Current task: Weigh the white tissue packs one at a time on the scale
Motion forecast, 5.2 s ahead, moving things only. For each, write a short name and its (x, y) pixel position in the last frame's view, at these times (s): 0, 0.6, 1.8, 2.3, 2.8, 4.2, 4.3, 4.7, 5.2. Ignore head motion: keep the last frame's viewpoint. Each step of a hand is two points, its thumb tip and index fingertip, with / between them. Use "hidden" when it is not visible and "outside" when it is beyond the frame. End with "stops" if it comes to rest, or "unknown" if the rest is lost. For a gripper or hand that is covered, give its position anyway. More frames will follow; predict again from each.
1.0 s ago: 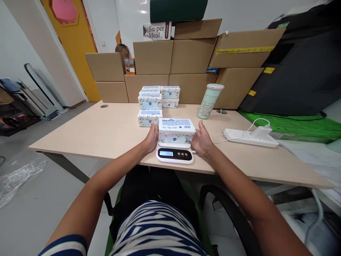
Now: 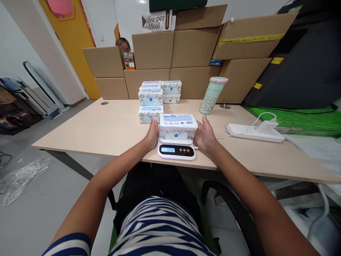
white floral tissue pack: (178, 127) (178, 127) (176, 129) (154, 99) (147, 104) stops
white floral tissue pack: (172, 87) (172, 87) (172, 87) (172, 87) (172, 87) (186, 100) (184, 112) (172, 126) (175, 128)
left hand: (151, 117)/(157, 115) (149, 116)/(156, 116) (154, 119)/(154, 113) (145, 92)/(140, 84) (144, 113)/(133, 97) (133, 113)/(123, 107) (136, 121)/(128, 115) (134, 135)/(131, 128) (135, 134)/(132, 128)
right hand: (204, 112)/(186, 115) (211, 113)/(196, 112) (188, 127)/(193, 112) (160, 105)/(165, 87) (160, 101)/(160, 93) (187, 107)/(191, 90) (187, 118)/(188, 97) (177, 135)/(171, 115) (183, 138)/(176, 116)

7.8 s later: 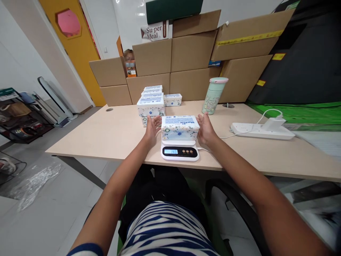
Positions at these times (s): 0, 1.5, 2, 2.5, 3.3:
white floral tissue pack: (180, 128) (178, 127) (152, 105) (140, 128) (150, 128)
left hand: (148, 115)/(163, 115) (152, 118)/(159, 114) (114, 101)/(130, 79) (129, 118)/(131, 122) (142, 122)/(144, 118)

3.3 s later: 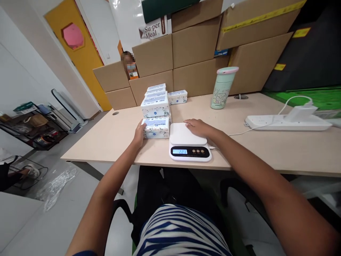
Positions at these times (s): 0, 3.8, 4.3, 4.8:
white floral tissue pack: (177, 97) (177, 97) (170, 96) (182, 105)
left hand: (147, 123)/(148, 118) (140, 106)/(152, 104) (134, 110)/(136, 109) (132, 111)/(138, 112)

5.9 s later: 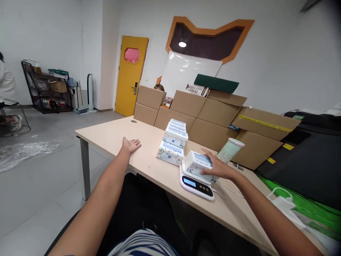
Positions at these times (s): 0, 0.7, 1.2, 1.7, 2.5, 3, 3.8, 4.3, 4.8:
white floral tissue pack: (199, 166) (197, 166) (197, 165) (202, 162) (202, 162) (202, 162) (202, 162) (202, 162) (204, 159)
left hand: (124, 137)/(133, 138) (126, 137)/(134, 140) (127, 137)/(134, 138) (157, 137)/(157, 136) (193, 147)/(189, 150) (189, 148)/(187, 149) (194, 152)/(191, 148) (194, 151)/(190, 147) (194, 154)/(190, 149)
right hand: (199, 172)/(200, 149) (197, 171)/(194, 153) (196, 172)/(194, 151) (241, 155)/(220, 147) (244, 165)/(228, 158) (238, 160)/(220, 155) (240, 160)/(222, 154) (239, 159)/(221, 154) (219, 155)/(210, 148)

